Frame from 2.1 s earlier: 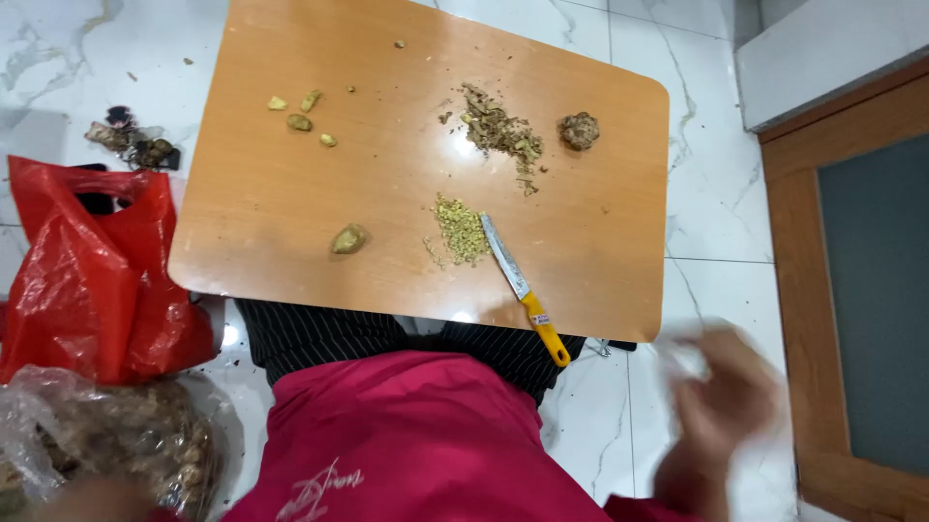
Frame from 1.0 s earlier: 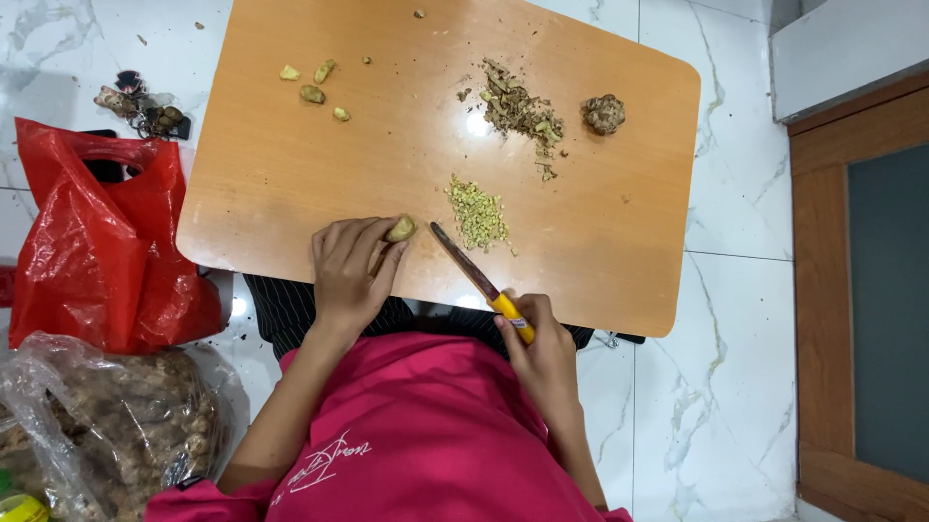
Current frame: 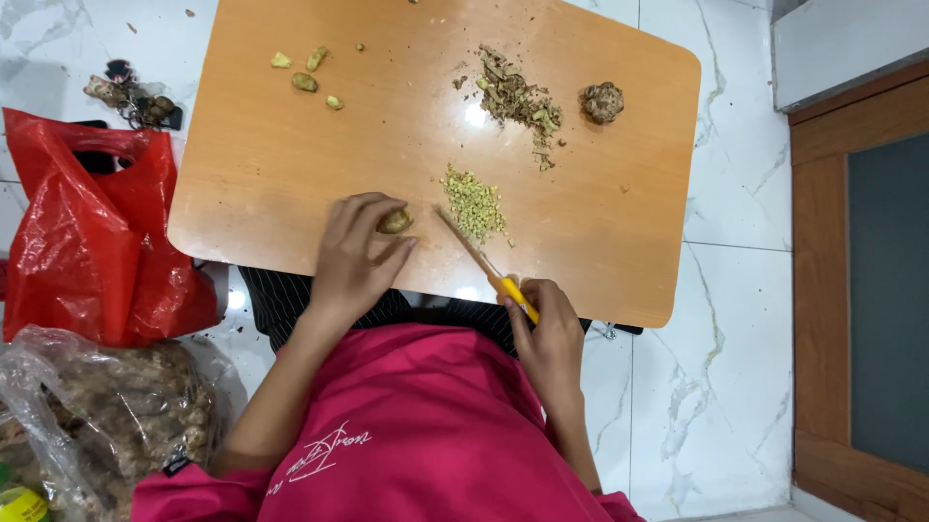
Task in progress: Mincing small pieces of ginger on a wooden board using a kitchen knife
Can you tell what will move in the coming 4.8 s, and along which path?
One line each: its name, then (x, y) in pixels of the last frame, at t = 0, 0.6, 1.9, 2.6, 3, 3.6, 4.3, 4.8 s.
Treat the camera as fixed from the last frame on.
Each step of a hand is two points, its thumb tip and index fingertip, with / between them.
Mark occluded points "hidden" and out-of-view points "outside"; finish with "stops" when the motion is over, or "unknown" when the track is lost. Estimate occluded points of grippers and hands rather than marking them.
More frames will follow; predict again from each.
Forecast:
yellow-handled kitchen knife: (492, 273) (466, 269) (458, 273) (455, 273) (450, 266) (427, 227) (455, 292) (444, 274)
large peeled ginger chunk: (393, 220) (410, 232) (410, 229) (411, 230) (411, 230) (408, 229) stops
left hand: (408, 238)/(403, 207) (418, 236)/(418, 223) (418, 234)/(419, 223) (420, 236)/(419, 222) (420, 237)/(420, 222) (421, 234)/(416, 221) stops
right hand: (507, 296)/(519, 291) (481, 309)/(479, 291) (468, 312)/(469, 281) (468, 311)/(468, 280) (462, 303)/(463, 275) (440, 267)/(444, 233) (471, 336)/(470, 294) (457, 313)/(457, 269)

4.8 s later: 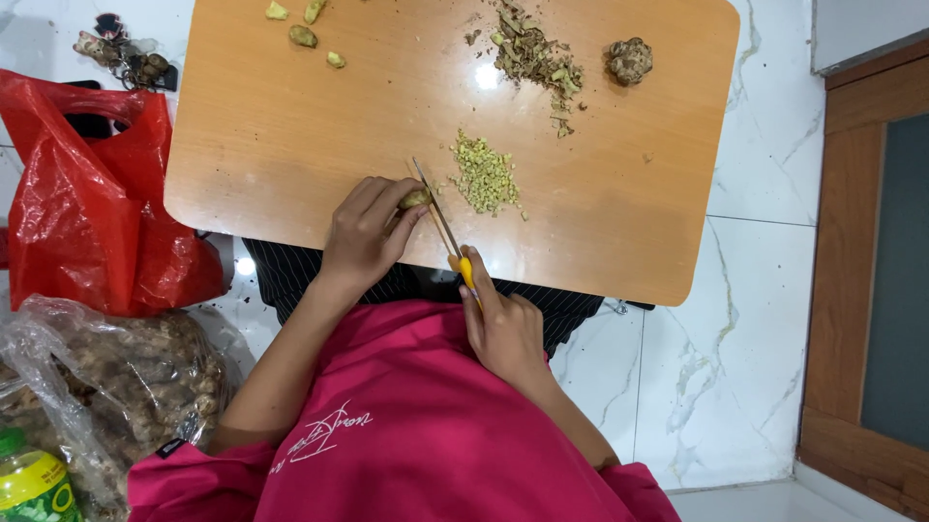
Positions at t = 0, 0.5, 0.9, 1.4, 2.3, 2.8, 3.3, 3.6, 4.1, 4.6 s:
yellow-handled kitchen knife: (456, 248) (432, 201) (445, 228) (459, 257) (454, 258) (444, 235) (446, 267) (448, 266) (459, 258) (470, 248)
large peeled ginger chunk: (412, 197) (411, 197) (411, 198) (411, 196) (409, 199) (410, 203) (358, 177) (363, 178) (362, 166) (362, 166)
left hand: (423, 204)/(420, 190) (423, 204)/(421, 189) (422, 202)/(420, 191) (421, 202)/(420, 188) (417, 206)/(417, 192) (421, 208)/(419, 193) (366, 189)/(358, 158) (396, 212)/(402, 190) (391, 207)/(394, 200) (406, 209)/(409, 204)
right hand: (467, 288)/(469, 243) (444, 249)/(449, 202) (455, 272)/(461, 224) (472, 294)/(473, 249) (466, 296)/(468, 250) (457, 276)/(459, 230) (466, 303)/(461, 263) (472, 301)/(464, 264) (480, 294)/(474, 257) (485, 286)/(484, 246)

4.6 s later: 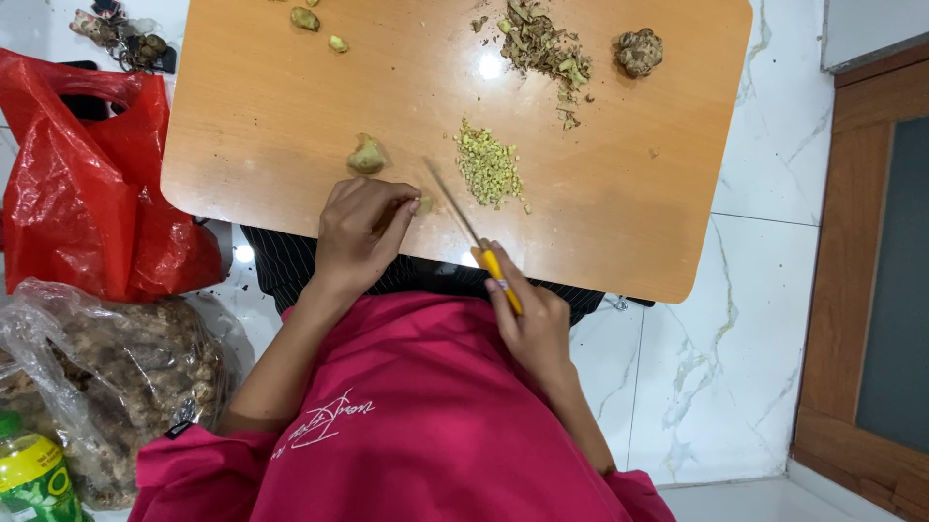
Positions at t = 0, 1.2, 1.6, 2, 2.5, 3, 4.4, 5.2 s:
yellow-handled kitchen knife: (478, 241) (490, 253) (472, 255) (480, 252) (521, 243) (513, 249) (467, 259) (451, 230)
left hand: (414, 200)/(417, 195) (416, 208)/(421, 203) (424, 211)/(426, 206) (392, 205)/(391, 205) (469, 176)/(476, 176) (438, 184)/(449, 180) (427, 205)/(423, 212) (428, 206)/(418, 214)
right hand: (492, 279)/(492, 239) (500, 295)/(503, 258) (483, 297)/(483, 260) (494, 295)/(493, 261) (524, 289)/(530, 255) (517, 293)/(522, 258) (482, 300)/(475, 261) (469, 275)/(460, 234)

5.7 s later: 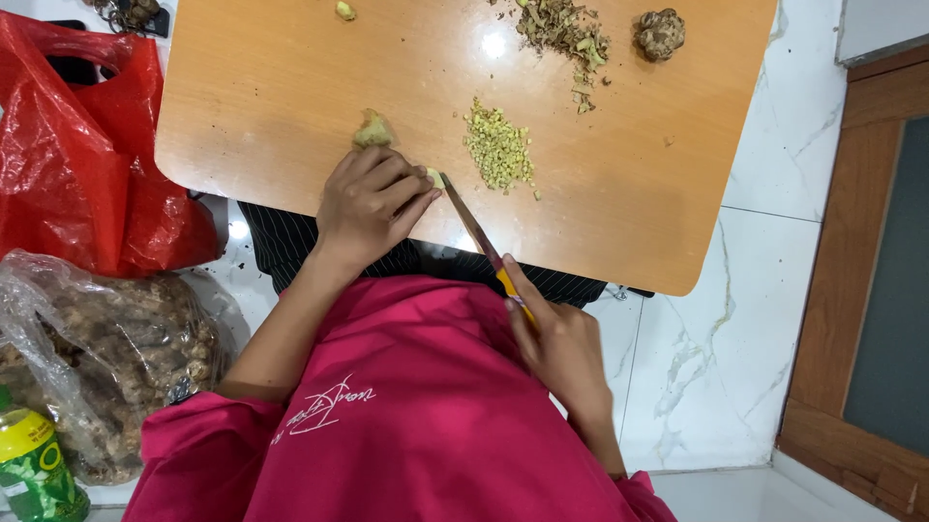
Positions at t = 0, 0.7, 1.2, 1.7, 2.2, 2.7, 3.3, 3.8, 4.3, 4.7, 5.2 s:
yellow-handled kitchen knife: (493, 258) (480, 243) (468, 232) (459, 222) (503, 259) (478, 247) (516, 242) (496, 256) (490, 263) (541, 246) (512, 248)
left hand: (433, 178)/(425, 189) (427, 178)/(423, 189) (424, 176)/(421, 191) (427, 180)/(422, 191) (428, 180)/(424, 188) (427, 182)/(422, 190) (433, 189)/(432, 185) (448, 204)/(463, 194) (456, 227)/(459, 227) (453, 178)/(451, 180) (457, 171)/(453, 177)
right hand: (515, 304)/(504, 257) (499, 287)/(491, 242) (486, 275)/(475, 237) (478, 265)/(468, 225) (523, 304)/(510, 260) (500, 290)/(488, 246) (527, 288)/(527, 248) (521, 288)/(510, 266) (519, 291)/(506, 270) (551, 288)/(556, 255) (524, 293)/(529, 255)

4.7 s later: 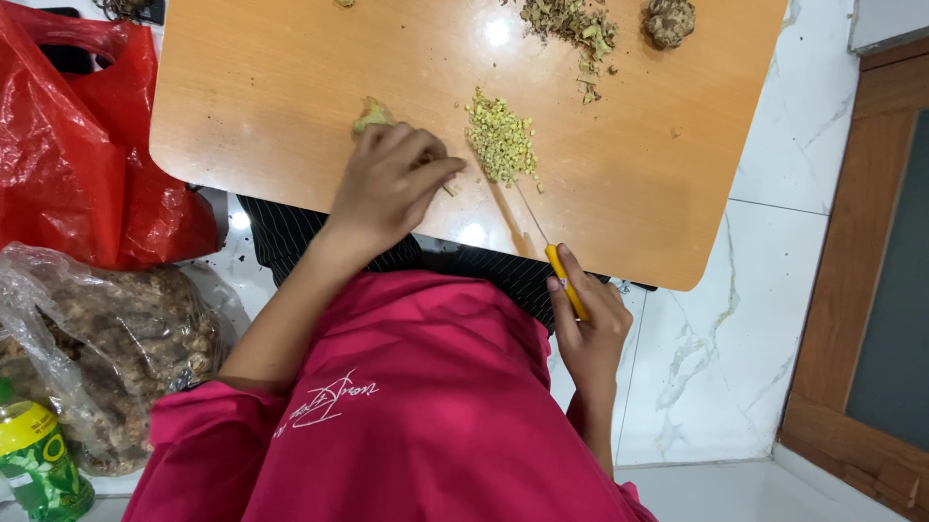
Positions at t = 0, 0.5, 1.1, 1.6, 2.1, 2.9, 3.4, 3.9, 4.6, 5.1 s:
yellow-handled kitchen knife: (544, 238) (514, 239) (511, 225) (504, 230) (505, 223) (502, 225) (495, 229) (490, 221) (491, 216) (501, 215)
left hand: (454, 167)/(452, 169) (458, 160)/(454, 166) (458, 176)/(450, 176) (454, 174)/(446, 178) (453, 177)/(449, 177) (439, 161)/(438, 169) (433, 165)/(434, 174) (434, 168)/(435, 176) (438, 172)/(441, 177) (442, 172)/(446, 171)
right hand: (553, 281)/(560, 247) (526, 285)/(532, 246) (523, 268)/(524, 233) (519, 272)/(520, 235) (518, 264)/(519, 228) (517, 269)/(518, 232) (512, 271)/(512, 233) (509, 261)/(504, 226) (509, 255)/(506, 221) (515, 256)/(515, 221)

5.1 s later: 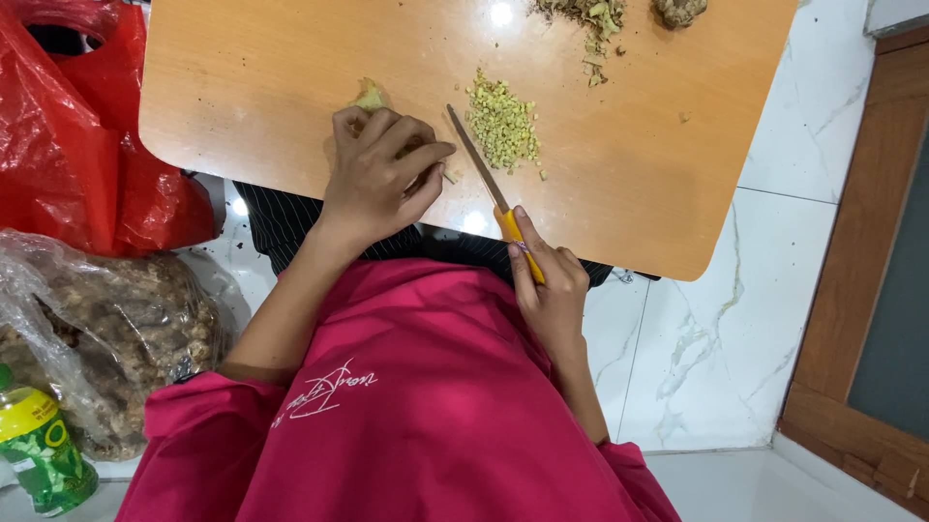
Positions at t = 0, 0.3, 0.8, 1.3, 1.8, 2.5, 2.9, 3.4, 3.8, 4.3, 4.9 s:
yellow-handled kitchen knife: (502, 203) (504, 203) (506, 205) (508, 206) (497, 212) (512, 204) (491, 215) stops
left hand: (442, 157)/(445, 157) (442, 159)/(445, 157) (459, 167)/(460, 150) (461, 167)/(456, 153) (448, 167)/(441, 173) (447, 159)/(437, 173) (444, 155)/(431, 173) (449, 158)/(437, 170) (448, 159)/(433, 170) (440, 161)/(460, 134) (439, 160)/(456, 135)
right hand: (517, 245)/(517, 209) (519, 248)/(521, 212) (518, 251)/(522, 213) (519, 250)/(524, 215) (515, 254)/(516, 219) (523, 249)/(528, 213) (507, 259)/(509, 224) (496, 249)/(495, 214) (503, 249)/(504, 215) (504, 251)/(511, 219) (499, 248)/(504, 218)

